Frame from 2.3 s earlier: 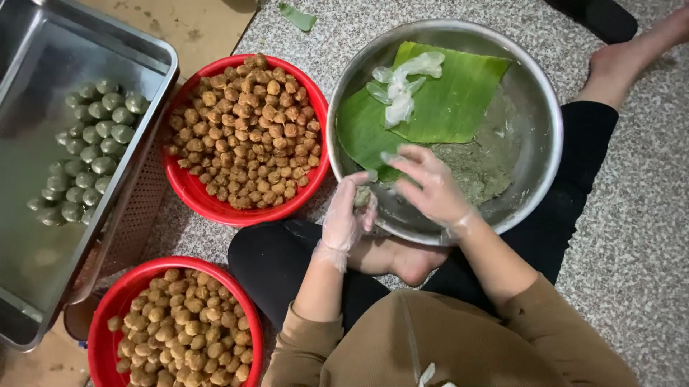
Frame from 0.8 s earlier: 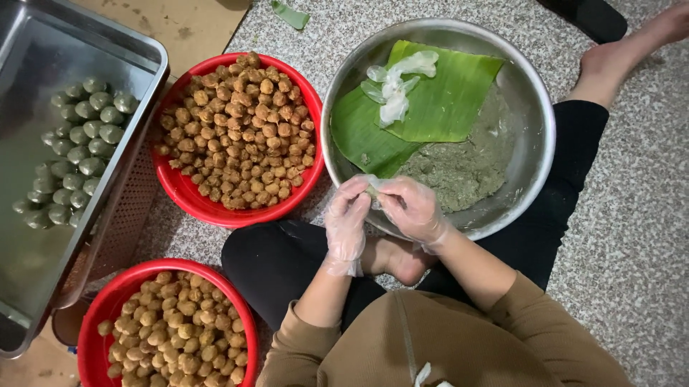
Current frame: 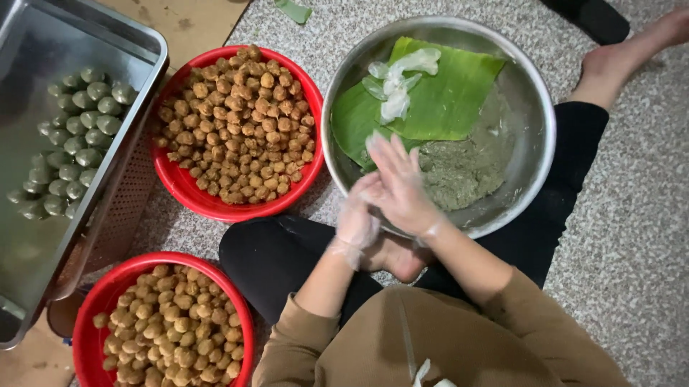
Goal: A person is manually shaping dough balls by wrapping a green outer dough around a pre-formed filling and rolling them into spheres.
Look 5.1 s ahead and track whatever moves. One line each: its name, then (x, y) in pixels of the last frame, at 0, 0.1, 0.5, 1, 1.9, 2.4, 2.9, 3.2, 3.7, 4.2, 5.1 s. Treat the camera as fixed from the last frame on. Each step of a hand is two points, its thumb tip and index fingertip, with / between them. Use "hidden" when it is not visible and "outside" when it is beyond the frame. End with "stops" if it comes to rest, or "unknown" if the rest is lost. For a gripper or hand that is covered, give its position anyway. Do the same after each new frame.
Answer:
green dough ball: hidden hidden hidden hidden (338, 189) (328, 187) (245, 214) (74, 265) hidden hidden (50, 222)
left hand: (378, 182)/(384, 170) (371, 187)/(380, 170) (326, 160)/(356, 141) (348, 165)/(362, 154) (312, 167)/(346, 174) (312, 165)/(326, 172) (241, 185)/(237, 205) (41, 274)/(24, 266) outside/(3, 221) (349, 158)/(360, 156) (393, 175)/(396, 162)
right hand: (363, 183)/(365, 141) (358, 202)/(357, 142) (314, 199)/(324, 124) (317, 204)/(336, 127) (381, 208)/(382, 187) (379, 208)/(380, 198) (379, 207)/(380, 201) (382, 206)/(379, 199) (396, 187)/(407, 207) (392, 192)/(379, 184) (379, 202)/(385, 196)

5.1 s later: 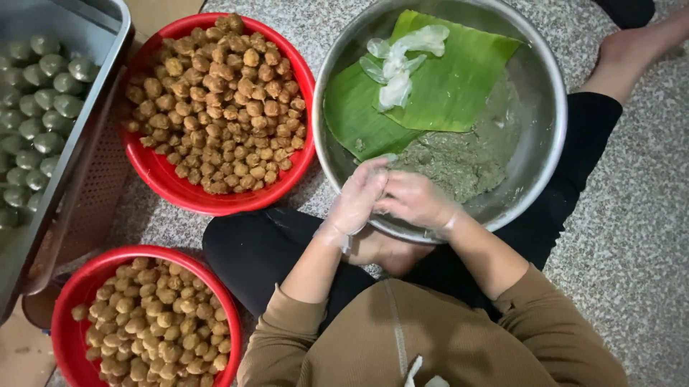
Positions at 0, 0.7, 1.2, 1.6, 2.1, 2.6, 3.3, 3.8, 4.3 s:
green dough ball: hidden hidden hidden (378, 180) (262, 164) (189, 183) (334, 178) (350, 191) (365, 198)
brown filling ball: hidden hidden hidden hidden hidden hidden (336, 175) (352, 194) (367, 196)
left hand: (387, 177)/(390, 161) (338, 191)/(360, 133) (384, 179)/(401, 171) (373, 171)/(389, 163) (260, 176)/(239, 151) (173, 181)/(184, 170) (348, 184)/(334, 151) (359, 196)/(361, 170) (354, 206)/(359, 177)
right hand: (370, 205)/(377, 197) (370, 173)/(384, 107) (360, 166)/(387, 96) (380, 181)/(380, 164) (255, 174)/(258, 153) (222, 170)/(209, 174) (338, 181)/(330, 161) (346, 208)/(342, 175) (368, 200)/(362, 177)

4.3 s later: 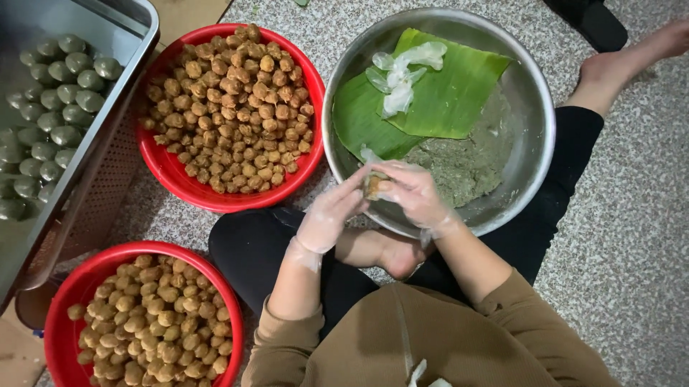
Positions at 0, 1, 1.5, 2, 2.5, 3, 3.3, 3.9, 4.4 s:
green dough ball: (372, 186) (372, 187) (366, 192) (370, 180) (364, 184) (362, 194) (362, 198) (365, 196) (371, 194)
left hand: (362, 193)/(367, 167) (366, 184)/(371, 169) (362, 184)/(368, 179) (362, 186)/(371, 164) (354, 172)/(366, 165) (355, 172)/(364, 167) (348, 170)/(375, 160) (368, 192)/(371, 179) (361, 189)/(368, 178)
right hand: (376, 189)/(369, 167) (372, 194)/(366, 172) (362, 202)/(353, 177) (356, 194)/(363, 162) (360, 203)/(356, 163) (357, 209)/(355, 177) (355, 214)/(349, 189) (357, 215)/(359, 183) (367, 194)/(370, 184)

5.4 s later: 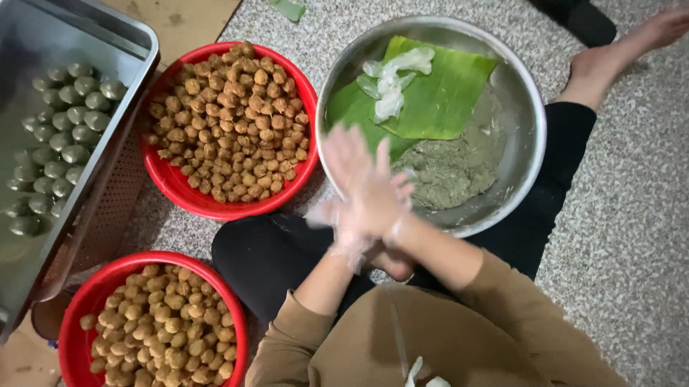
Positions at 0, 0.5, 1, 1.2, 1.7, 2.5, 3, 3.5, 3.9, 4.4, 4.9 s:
green dough ball: hidden hidden (330, 182) (325, 182) (136, 222) (17, 179) (24, 180) hidden hidden hidden hidden
left hand: (358, 187)/(368, 169) (335, 174)/(352, 160) (309, 162)/(336, 161) (312, 165)/(324, 152) (103, 211)/(118, 204) (32, 178)/(9, 161) (37, 185)/(21, 174) outside (182, 100)/(196, 109) (358, 158)/(360, 161) (350, 155)/(357, 160)
right hand: (314, 209)/(324, 139) (325, 172)/(336, 132) (378, 182)/(379, 143) (382, 197)/(381, 169) (379, 203)/(374, 190) (374, 194)/(370, 190) (376, 197)/(372, 192) (378, 196)/(377, 196) (394, 190)/(369, 176) (369, 188)/(372, 186) (379, 181)/(375, 179)

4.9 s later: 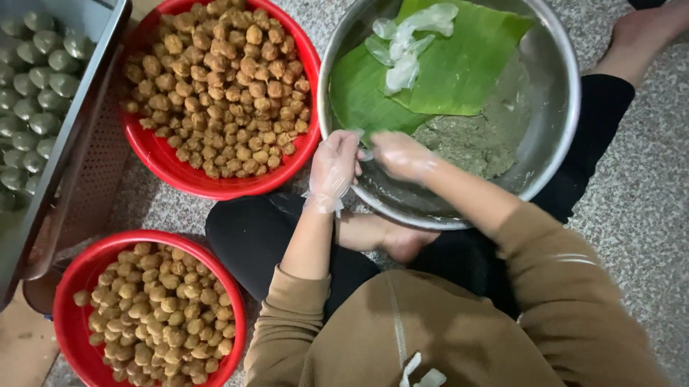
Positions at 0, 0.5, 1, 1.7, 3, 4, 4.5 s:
green dough ball: hidden hidden (399, 161) (416, 153) hidden hidden (414, 176)
left hand: (353, 138)/(361, 143) (356, 140)/(362, 143) (375, 134)/(381, 139) (357, 140)/(363, 131) (439, 162)/(433, 125) (455, 166)/(461, 165) (419, 168)/(426, 158)
right hand: (383, 160)/(379, 158) (389, 166)/(380, 159) (394, 179)/(397, 162) (418, 163)/(419, 145) (390, 195)/(406, 151) (370, 212)/(387, 141) (411, 179)/(416, 158)

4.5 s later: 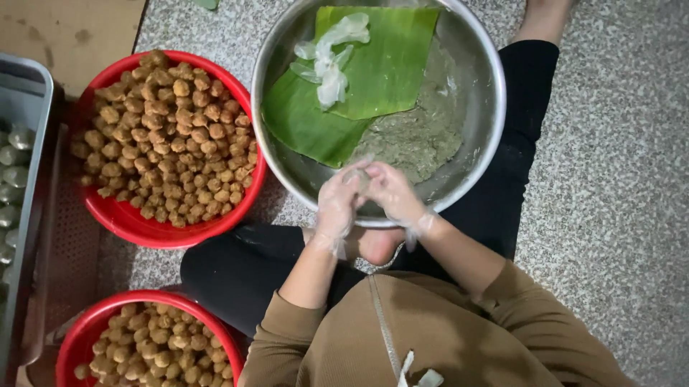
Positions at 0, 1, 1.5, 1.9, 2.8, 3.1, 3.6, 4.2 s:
green dough ball: (361, 180) (122, 246) (118, 234) (133, 225) (261, 187) (285, 188) (299, 191) (298, 199)
brown filling ball: hidden hidden hidden hidden (267, 192) (286, 193) (300, 192) hidden
left hand: (359, 172)/(366, 161) (104, 247)/(109, 228) (118, 232)/(115, 223) (125, 221)/(134, 219) (268, 188)/(265, 169) (282, 197)/(280, 170) (304, 213)/(287, 168) (300, 197)/(299, 177)
right hand: (360, 183)/(361, 162) (304, 157)/(314, 157) (223, 211)/(224, 200) (191, 222)/(198, 223) (271, 199)/(266, 188) (279, 210)/(263, 156) (302, 193)/(285, 169) (285, 218)/(276, 187)

